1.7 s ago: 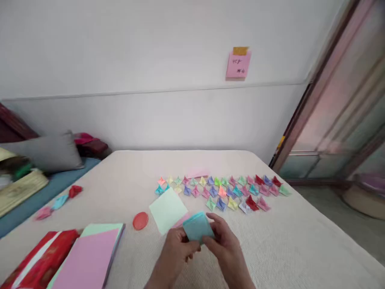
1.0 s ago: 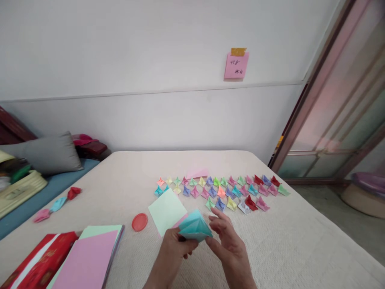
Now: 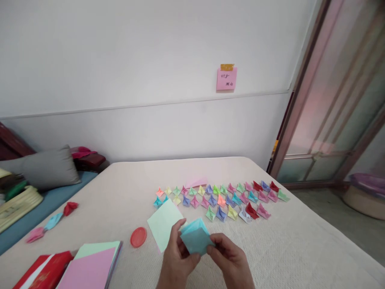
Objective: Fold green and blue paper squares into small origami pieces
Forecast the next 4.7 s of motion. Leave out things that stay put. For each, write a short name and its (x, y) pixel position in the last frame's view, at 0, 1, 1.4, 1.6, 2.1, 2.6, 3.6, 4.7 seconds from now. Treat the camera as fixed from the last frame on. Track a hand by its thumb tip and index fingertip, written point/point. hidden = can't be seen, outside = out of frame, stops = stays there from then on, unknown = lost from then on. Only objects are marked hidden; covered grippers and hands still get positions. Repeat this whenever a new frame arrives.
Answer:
light blue folded origami paper: (196, 237) (198, 238) (198, 242) (200, 243) (202, 251) (201, 250) (201, 248) (202, 241)
left hand: (200, 252)/(188, 222) (198, 251)/(197, 247) (193, 253)/(188, 258) (194, 252)/(189, 255) (199, 251)/(201, 253) (195, 246)/(198, 243) (190, 254)/(199, 259) (201, 255)/(196, 260)
right hand: (207, 245)/(207, 246) (209, 245)/(208, 247) (209, 247)/(207, 245) (205, 251)/(202, 246) (205, 250)/(204, 257) (206, 253)/(201, 246) (212, 253)/(208, 253) (203, 249)/(205, 246)

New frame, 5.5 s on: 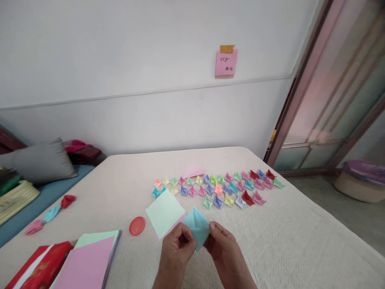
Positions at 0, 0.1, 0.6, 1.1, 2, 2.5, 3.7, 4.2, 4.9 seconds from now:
light blue folded origami paper: (197, 227) (198, 227) (202, 229) (202, 229) (198, 235) (206, 227) (194, 225) (196, 232) (203, 243)
left hand: (197, 240)/(191, 243) (197, 241)/(192, 244) (198, 244)/(195, 248) (201, 239)/(190, 222) (187, 222)/(185, 244) (206, 239)/(206, 246) (194, 227)/(195, 225) (196, 233)/(197, 237) (194, 239)/(200, 241)
right hand: (210, 223)/(206, 230) (202, 231)/(200, 231) (199, 234)/(203, 240) (199, 232)/(198, 232) (195, 236)/(195, 241) (206, 230)/(208, 235) (209, 221)/(207, 218) (205, 234)/(208, 238) (208, 235)/(210, 236)

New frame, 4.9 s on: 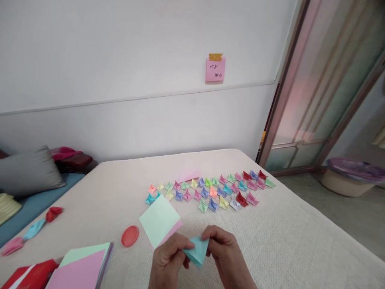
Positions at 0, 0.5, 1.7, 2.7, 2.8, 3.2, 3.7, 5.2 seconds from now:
light blue folded origami paper: (197, 250) (196, 247) (196, 249) (197, 251) (198, 250) (196, 251) (196, 252) (199, 237)
left hand: (188, 247)/(194, 248) (191, 248)/(191, 249) (196, 251)/(196, 246) (195, 247)/(195, 251) (193, 246)/(192, 249) (190, 240)/(188, 245) (193, 246)/(188, 247) (206, 248)/(202, 252)
right hand: (203, 241)/(204, 242) (205, 241)/(203, 244) (204, 234)/(208, 244) (195, 246)/(197, 252) (195, 245)/(199, 251) (195, 243)/(199, 250) (194, 245)/(197, 252) (203, 230)/(206, 238)

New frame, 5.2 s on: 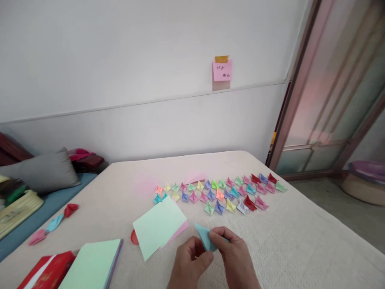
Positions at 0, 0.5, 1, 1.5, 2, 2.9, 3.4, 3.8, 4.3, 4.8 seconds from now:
light blue folded origami paper: (205, 238) (196, 232) (201, 236) (202, 237) (202, 249) (198, 243) (199, 243) (199, 243) (193, 249) (195, 252)
left hand: (211, 250)/(208, 253) (194, 238)/(193, 250) (198, 240)/(198, 246) (201, 245)/(199, 256) (202, 243)/(205, 236) (192, 235)/(192, 227) (199, 243)/(197, 235) (199, 241)/(197, 245) (189, 234)/(190, 246) (191, 233)/(191, 245)
right hand: (209, 232)/(212, 240) (210, 231)/(210, 242) (208, 240)/(208, 238) (208, 238)/(206, 245) (203, 241)/(207, 261) (205, 239)/(208, 249) (203, 239)/(207, 234) (202, 239)/(202, 240) (194, 249)/(196, 250) (196, 245)/(202, 252)

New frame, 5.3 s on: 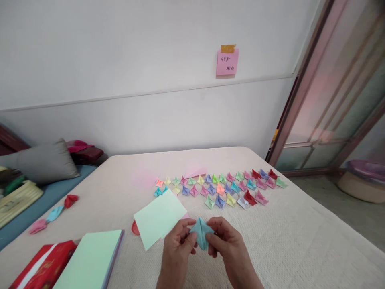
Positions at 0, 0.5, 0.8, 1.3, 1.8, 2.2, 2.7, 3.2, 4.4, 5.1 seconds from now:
light blue folded origami paper: (202, 233) (201, 234) (203, 235) (202, 233) (200, 228) (203, 227) (203, 229) (201, 231) (199, 227) (194, 224)
left hand: (197, 231)/(197, 223) (198, 233)/(197, 231) (199, 235)/(200, 233) (198, 238)/(200, 238) (197, 236)/(195, 236) (201, 236)/(199, 241) (199, 229)/(202, 243) (201, 233)/(198, 245) (197, 228)/(195, 224) (194, 226)/(199, 227)
right hand: (206, 233)/(209, 229) (204, 235)/(211, 236) (205, 235)/(210, 236) (207, 238)/(211, 242) (206, 239)/(209, 232) (203, 232)/(205, 236) (205, 232)/(205, 233) (205, 230)/(210, 239) (203, 231)/(207, 236) (206, 234)/(203, 232)

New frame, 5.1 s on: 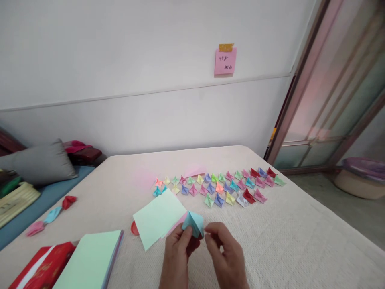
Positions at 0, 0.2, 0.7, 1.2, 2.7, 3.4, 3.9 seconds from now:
light blue folded origami paper: (194, 223) (202, 229) (204, 237) stops
left hand: (193, 226)/(199, 226) (201, 231)/(206, 238) (201, 234)/(202, 230) (195, 235)/(201, 238) (206, 239)/(207, 238) (207, 237)/(208, 235) (202, 233)/(204, 243)
right hand: (206, 233)/(202, 231) (204, 231)/(204, 233) (206, 236)/(211, 237) (209, 240)/(206, 238) (212, 231)/(211, 243) (210, 227)/(209, 240) (205, 230)/(205, 241)

